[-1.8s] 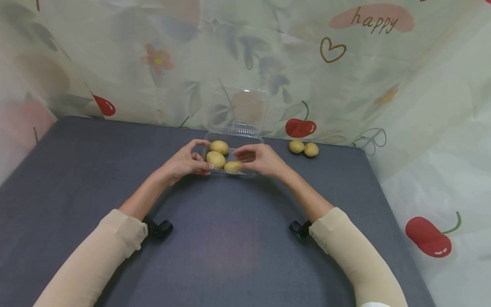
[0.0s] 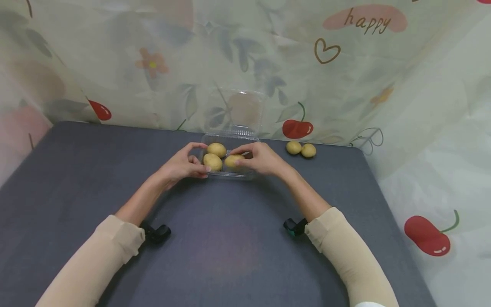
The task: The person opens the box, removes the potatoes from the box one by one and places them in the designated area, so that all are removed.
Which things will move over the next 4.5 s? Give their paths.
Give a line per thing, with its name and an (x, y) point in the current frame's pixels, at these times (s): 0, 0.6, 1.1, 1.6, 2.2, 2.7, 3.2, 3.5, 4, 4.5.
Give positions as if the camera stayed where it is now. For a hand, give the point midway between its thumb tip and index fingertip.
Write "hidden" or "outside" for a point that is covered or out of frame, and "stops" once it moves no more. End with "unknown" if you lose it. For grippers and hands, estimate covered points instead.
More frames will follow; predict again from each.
yellow potato: (234, 161) (244, 154) (257, 150) (272, 151) (288, 153) (295, 155) (295, 159) (295, 160) (295, 162) (291, 166)
right hand: (233, 159) (241, 152) (254, 148) (268, 149) (283, 153) (290, 154) (290, 158) stops

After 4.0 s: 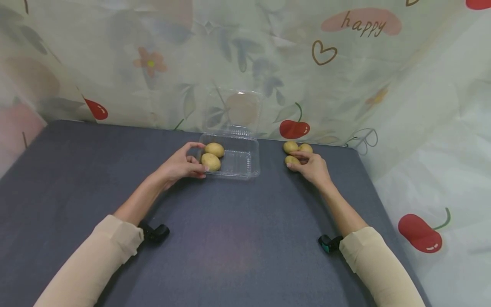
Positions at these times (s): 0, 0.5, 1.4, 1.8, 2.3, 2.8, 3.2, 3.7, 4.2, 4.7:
right hand: (288, 159) (290, 156) (274, 147) (262, 145) (245, 148) (231, 151) (222, 153) (216, 158) (213, 159) (212, 159)

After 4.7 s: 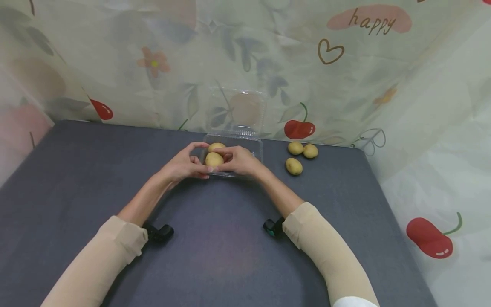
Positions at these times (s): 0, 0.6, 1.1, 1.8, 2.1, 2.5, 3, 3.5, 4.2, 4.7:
yellow potato: (215, 160) (219, 159) (226, 155) (238, 149) (244, 149) (255, 147) (274, 146) (286, 147) (300, 150) (308, 154)
right hand: (215, 159) (219, 157) (223, 154) (235, 148) (242, 148) (253, 145) (271, 144) (282, 145) (297, 147) (304, 150)

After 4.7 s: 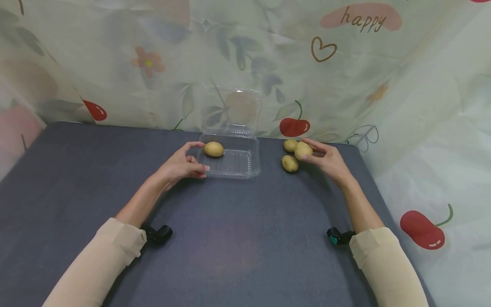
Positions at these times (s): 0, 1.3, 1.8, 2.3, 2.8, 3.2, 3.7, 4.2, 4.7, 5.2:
right hand: (300, 148) (301, 157) (301, 156) (305, 155) (306, 150) (299, 148) (281, 143) (265, 140) (247, 137) (234, 138)

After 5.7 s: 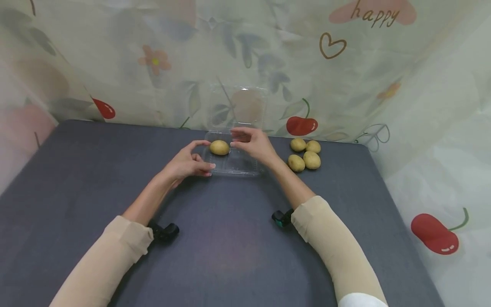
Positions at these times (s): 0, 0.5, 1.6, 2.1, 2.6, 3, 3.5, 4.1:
yellow potato: (219, 148) (219, 148) (217, 150) (218, 151) (226, 147) (230, 146) (243, 146) (255, 149)
right hand: (231, 138) (224, 142) (216, 149) (217, 149) (224, 147) (228, 146) (241, 145) (253, 149)

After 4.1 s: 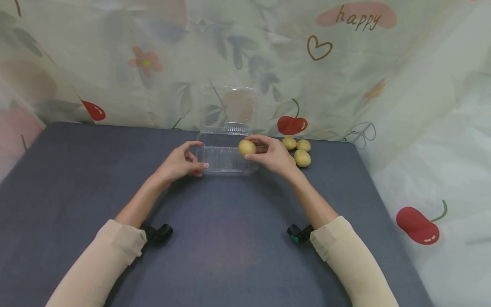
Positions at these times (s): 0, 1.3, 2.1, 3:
yellow potato: (247, 148) (288, 160) (300, 171) (301, 176)
right hand: (245, 148) (286, 159) (297, 169) (298, 173)

